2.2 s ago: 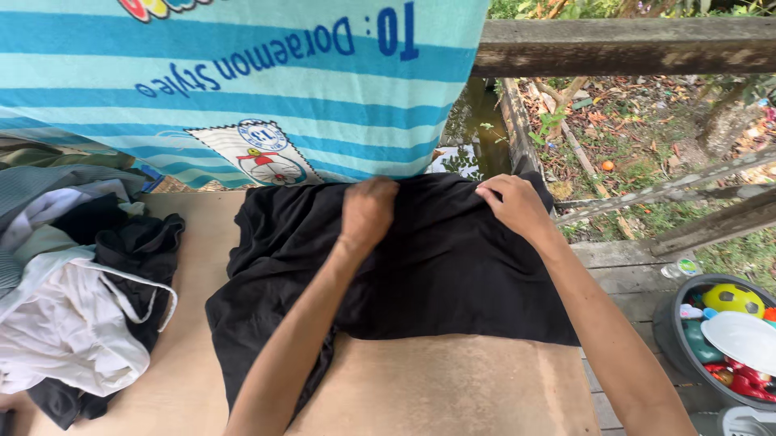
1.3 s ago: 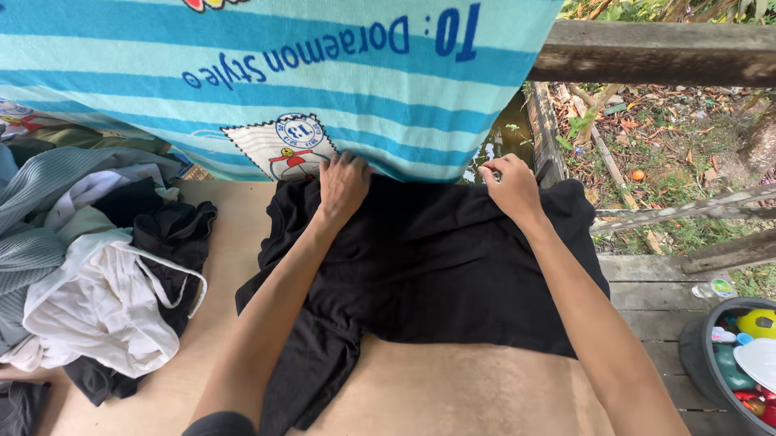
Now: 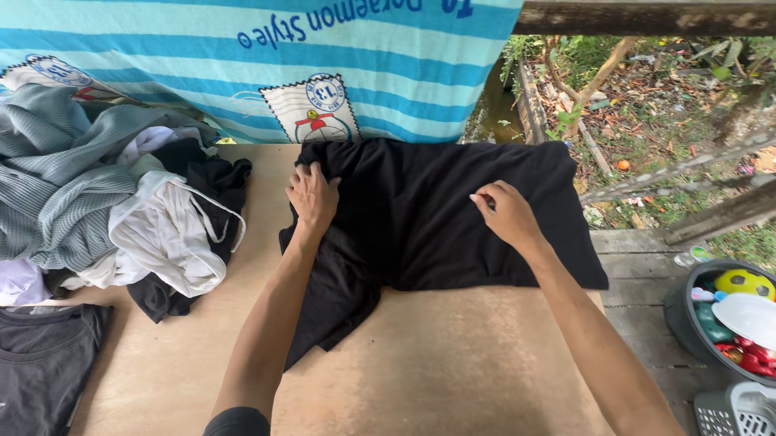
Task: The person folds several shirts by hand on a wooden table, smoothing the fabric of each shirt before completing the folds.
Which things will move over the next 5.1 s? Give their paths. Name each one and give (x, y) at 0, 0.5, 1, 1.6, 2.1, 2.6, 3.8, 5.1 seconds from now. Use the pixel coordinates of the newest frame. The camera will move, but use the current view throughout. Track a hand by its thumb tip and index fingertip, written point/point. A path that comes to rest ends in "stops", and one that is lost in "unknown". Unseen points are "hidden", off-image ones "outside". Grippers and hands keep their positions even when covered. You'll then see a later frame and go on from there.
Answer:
black T-shirt: (418, 224) (419, 213) (429, 221) (407, 221) (409, 228) (413, 223) (421, 210) (416, 206)
left hand: (335, 179)/(318, 170) (311, 141)/(306, 137) (304, 129)/(301, 127) (373, 136)/(370, 135) (375, 139)/(370, 140) (380, 138)/(374, 137) (408, 191)/(386, 164) (288, 135)/(267, 132)
right hand: (473, 198)/(479, 197) (455, 165)/(459, 165) (502, 149)/(505, 149) (510, 140)/(511, 135) (516, 140)/(516, 143) (522, 131)/(524, 132) (491, 201)/(508, 178) (354, 207)/(363, 179)

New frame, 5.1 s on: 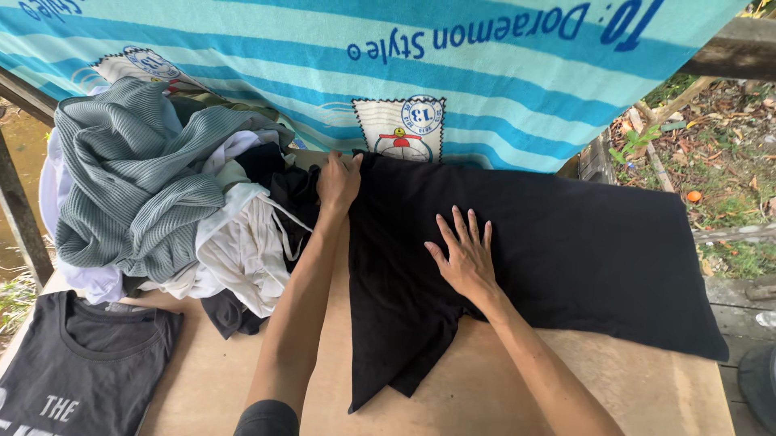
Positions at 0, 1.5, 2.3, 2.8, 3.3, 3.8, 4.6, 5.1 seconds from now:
black T-shirt: (491, 248) (498, 260) (517, 281) (499, 262) (499, 262) (511, 271) (515, 266) (512, 263)
left hand: (360, 157)/(338, 151) (512, 338)/(512, 309) (484, 342)/(475, 334) (562, 270)/(552, 237) (557, 276)/(547, 242) (611, 349)/(612, 341) (616, 309)/(602, 308) (622, 299)/(618, 290)
right hand: (428, 247)/(440, 216) (612, 345)/(626, 318) (677, 377)/(682, 375) (577, 286)/(597, 256) (657, 297)/(680, 277) (702, 340)/(694, 333) (700, 323)/(697, 304) (672, 308)/(676, 300)

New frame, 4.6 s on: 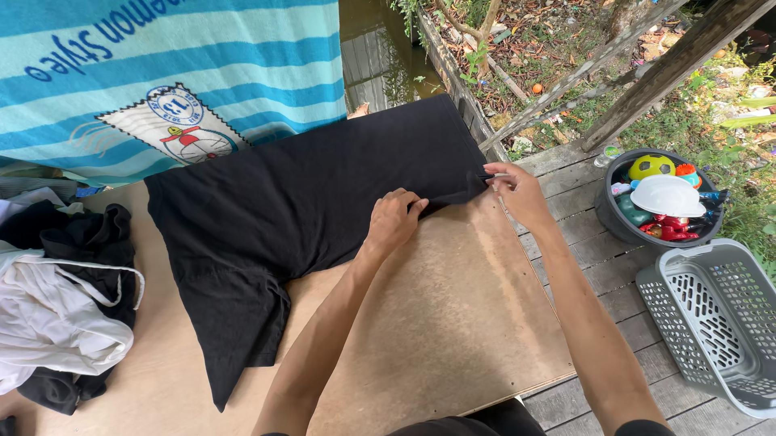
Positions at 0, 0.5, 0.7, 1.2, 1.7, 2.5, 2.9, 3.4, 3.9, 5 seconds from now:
left hand: (424, 202)/(418, 206) (421, 191)/(419, 185) (435, 215)/(421, 197) (436, 218)/(433, 206) (449, 237)/(449, 233) (465, 259)/(469, 227) (344, 197)/(322, 177) (342, 202)/(320, 181) (342, 193)/(333, 166) (339, 174)/(323, 150)
right hand: (490, 182)/(484, 169) (475, 181)/(480, 173) (482, 172)/(485, 169) (495, 191)/(499, 181) (506, 195)/(506, 187) (509, 202)/(511, 191) (374, 203)/(379, 173) (435, 168)/(446, 140) (329, 212)/(329, 175) (349, 188)/(348, 156)

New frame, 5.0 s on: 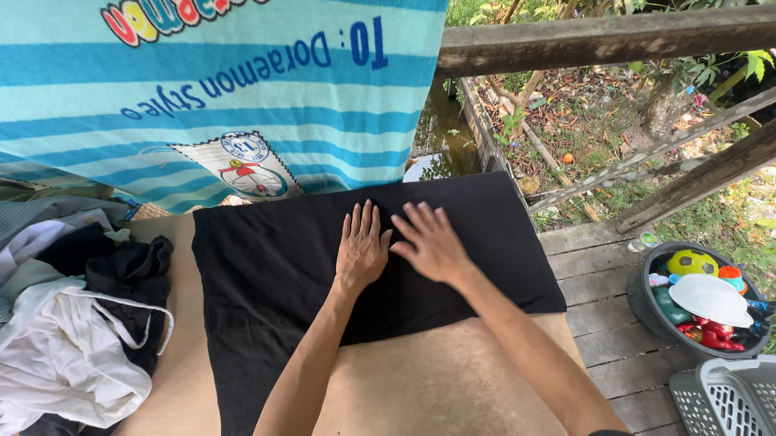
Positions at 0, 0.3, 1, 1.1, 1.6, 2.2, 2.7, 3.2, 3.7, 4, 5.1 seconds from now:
left hand: (387, 231)/(374, 205) (388, 230)/(379, 205) (388, 230)/(380, 205) (389, 230)/(381, 205) (379, 232)/(359, 205) (395, 238)/(386, 213) (353, 226)/(344, 204) (359, 232)/(347, 207) (276, 244)/(247, 222) (280, 236)/(241, 218) (282, 218)/(261, 190)
right hand: (396, 247)/(398, 214) (493, 192)/(509, 173) (447, 204)/(453, 179) (476, 191)/(489, 170) (377, 236)/(377, 214) (472, 186)/(489, 163) (358, 225)/(360, 198) (427, 198)/(444, 172) (345, 239)/(350, 209) (344, 237)/(352, 207) (294, 227)/(307, 194)

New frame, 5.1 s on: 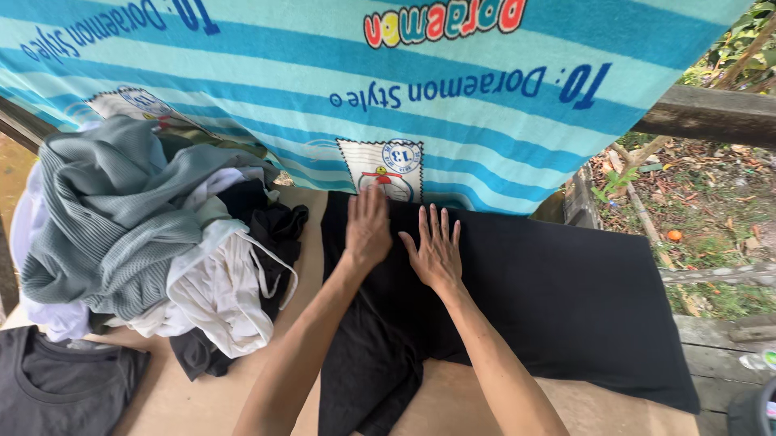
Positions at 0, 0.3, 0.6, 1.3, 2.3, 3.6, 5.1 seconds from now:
black T-shirt: (473, 293) (473, 293) (473, 293) (473, 293) (473, 293) (482, 298) (498, 302)
left hand: (389, 224)/(379, 192) (413, 234)/(401, 209) (418, 244)/(411, 218) (482, 260)/(477, 236) (514, 282)/(503, 247) (621, 370)/(620, 330) (656, 395)/(647, 338)
right hand: (405, 237)/(423, 209) (412, 239)/(428, 214) (481, 239)/(495, 219) (555, 265)/(572, 244) (535, 282)/(561, 261) (672, 390)/(671, 404) (654, 376)/(653, 366)

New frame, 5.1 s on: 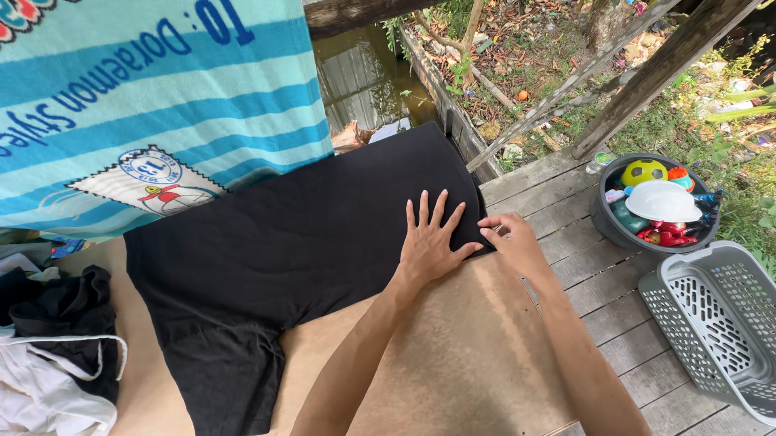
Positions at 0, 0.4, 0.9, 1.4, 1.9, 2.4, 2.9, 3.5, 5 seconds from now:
left hand: (480, 246)/(461, 203) (481, 246)/(462, 203) (471, 231)/(457, 202) (461, 204)/(433, 171) (462, 205)/(432, 171) (463, 209)/(432, 175) (443, 183)/(408, 152) (445, 179)/(410, 148) (348, 185)/(336, 162)
right hand: (485, 230)/(485, 222) (503, 216)/(508, 208) (482, 198)/(477, 200) (486, 194)/(485, 194) (473, 178)/(472, 181) (476, 173)/(478, 176) (463, 164)/(464, 162) (456, 140)/(457, 143) (354, 191)/(355, 165)

